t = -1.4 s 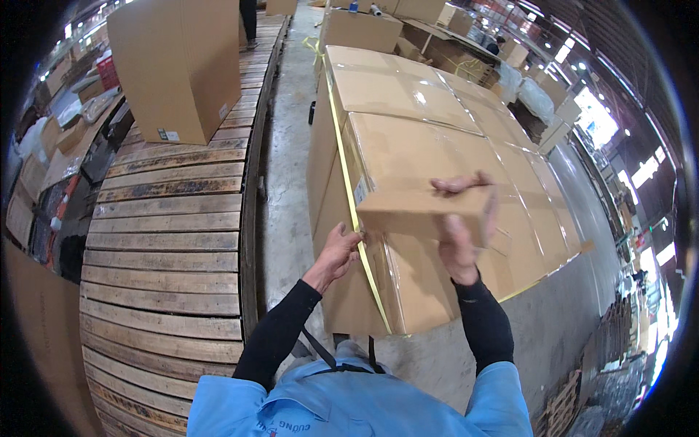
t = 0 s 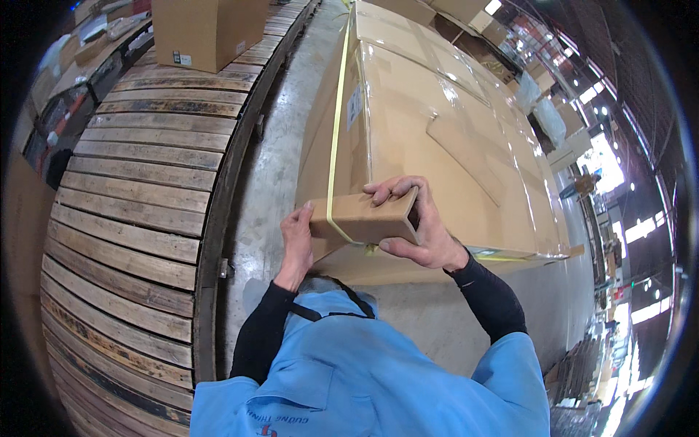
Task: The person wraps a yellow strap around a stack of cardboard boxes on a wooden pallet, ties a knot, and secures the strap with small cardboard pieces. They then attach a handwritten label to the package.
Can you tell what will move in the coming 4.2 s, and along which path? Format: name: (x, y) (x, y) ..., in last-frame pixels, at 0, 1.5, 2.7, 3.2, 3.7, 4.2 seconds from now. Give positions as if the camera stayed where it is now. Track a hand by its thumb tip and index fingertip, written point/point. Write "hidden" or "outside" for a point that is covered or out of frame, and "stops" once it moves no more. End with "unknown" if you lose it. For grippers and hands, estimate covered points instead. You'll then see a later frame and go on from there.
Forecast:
cardboard corner protector: (366, 217) (375, 216) (357, 201) hidden hidden hidden
cardboard corner protector: (464, 158) (464, 158) (464, 158) (453, 95) (421, 4) (403, 28)
yellow plastic strap: (330, 213) (352, 184) stops
left hand: (309, 203)/(319, 210) (339, 203)/(338, 189) (275, 171)/(281, 173) (269, 122)/(265, 130) (284, 93)/(282, 98) (303, 4)/(303, 9)
right hand: (383, 245)/(392, 194) (397, 148)/(421, 95) (429, 145)/(466, 122) (446, 110)/(461, 110) (444, 14)/(449, 18) (431, 34)/(424, 36)

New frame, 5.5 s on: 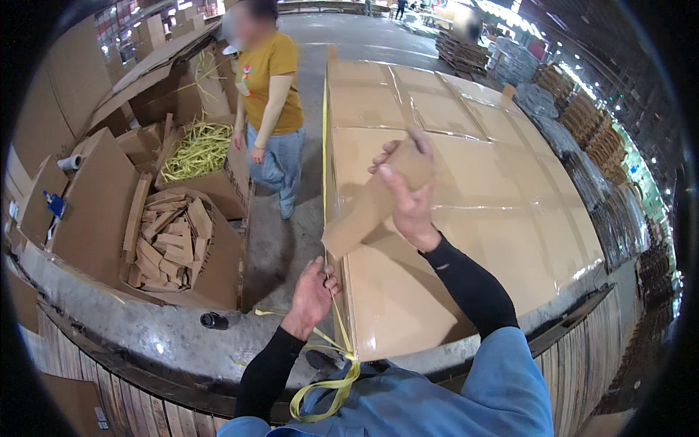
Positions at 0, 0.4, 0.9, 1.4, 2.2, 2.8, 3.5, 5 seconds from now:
cardboard corner protector: (375, 200) (331, 255) (338, 275) (354, 326) (378, 354) (367, 360) (297, 371) hidden
yellow plastic strap: (337, 311) (339, 318) (351, 328) (350, 340) (355, 334) (349, 352) (341, 351) (324, 360)
left hand: (319, 260)/(318, 264) (318, 267)/(320, 272) (326, 267)/(340, 266) (326, 290)/(335, 298) (344, 336)/(351, 333) (332, 353)/(338, 352) (284, 353)/(294, 352) (293, 340)/(301, 344)
right hand: (380, 171)/(402, 129) (318, 241)/(318, 216) (332, 257)/(335, 234) (359, 363)/(361, 358) (388, 356)/(376, 347) (385, 378)/(352, 360) (336, 403)/(294, 365) (315, 359)/(289, 337)

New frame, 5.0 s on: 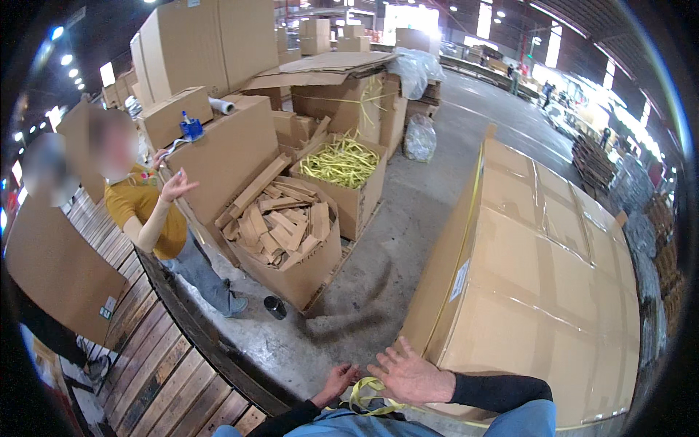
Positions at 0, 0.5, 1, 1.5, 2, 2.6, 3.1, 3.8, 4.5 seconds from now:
right hand: (382, 390)/(373, 363) (379, 396)/(368, 368) (385, 395)/(370, 369) (375, 399)/(364, 371) stops

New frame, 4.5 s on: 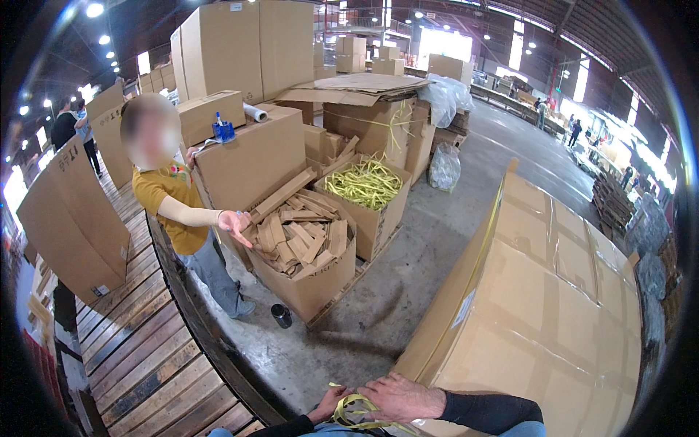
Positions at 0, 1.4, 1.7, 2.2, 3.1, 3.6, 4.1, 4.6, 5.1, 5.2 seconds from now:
yellow plastic strap: (353, 410) (359, 397) stops
left hand: (352, 390)/(355, 394) outside/(422, 434) (433, 426)/(426, 421) (419, 422)/(413, 423) (452, 433)/(460, 412) (431, 435)/(440, 418) (438, 416)/(461, 394) (421, 412)/(427, 405) stops
right hand: (369, 417)/(361, 388) (506, 276)/(516, 266) (512, 268)/(520, 259) (514, 255)/(519, 253) (510, 253)/(514, 253) (498, 251)/(503, 251) (498, 250)/(504, 249) (495, 275)/(502, 265) (492, 282)/(499, 272) (492, 282)/(499, 272)

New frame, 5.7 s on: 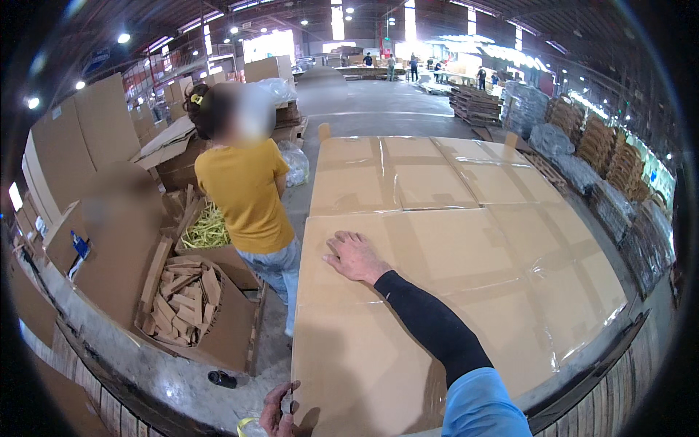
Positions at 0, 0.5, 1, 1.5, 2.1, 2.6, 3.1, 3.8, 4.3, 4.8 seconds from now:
left hand: (297, 410)/(291, 389) (308, 409)/(294, 382) (329, 410)/(310, 389) (271, 432)/(240, 402) (135, 397)/(135, 391) (107, 358)/(108, 355) (91, 319)/(92, 315) (77, 276)/(73, 275) stops
right hand: (328, 259)/(333, 244) (327, 257)/(331, 241) (330, 256)/(333, 240) (356, 246)/(357, 232) (312, 239)/(324, 237) (89, 336)/(90, 345) (57, 311)/(52, 320) (58, 299)/(57, 299) (85, 256)/(92, 234) (89, 246)/(96, 227)

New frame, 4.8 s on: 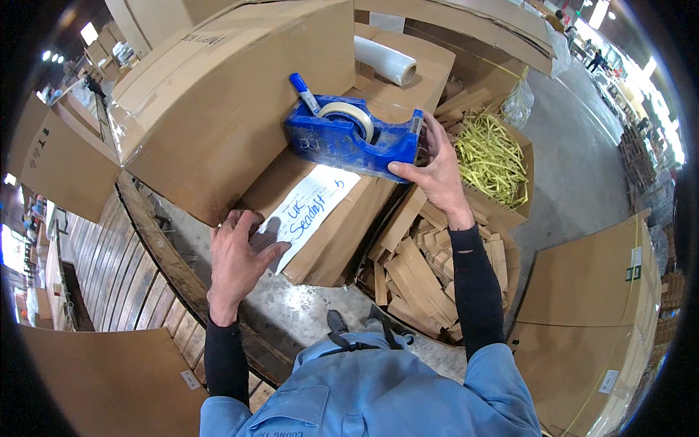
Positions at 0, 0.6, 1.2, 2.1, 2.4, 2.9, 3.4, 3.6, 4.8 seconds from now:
handwritten paper label marked 5: (306, 215) (294, 222) (338, 264) (329, 277) (336, 284) (352, 290) (344, 368) (348, 367) (409, 147)
handwritten paper label marked 6: hidden hidden hidden (297, 252) (306, 249) (296, 248) (290, 225) (290, 215) (309, 226)
left hand: (287, 247)/(260, 228) (285, 262)/(255, 242) (309, 312)/(276, 283) (310, 289)/(293, 297) (301, 287)/(289, 297) (277, 258)/(269, 269) (265, 222)/(254, 229) (266, 215)/(254, 224) (302, 248)/(291, 238)
right hand: (390, 166)/(421, 112) (361, 256)/(357, 241) (346, 263)/(339, 265) (343, 275)/(342, 275) (348, 275)/(344, 276) (365, 291)/(361, 279) (355, 362)/(361, 356) (362, 359)/(367, 359) (420, 150)/(420, 136)

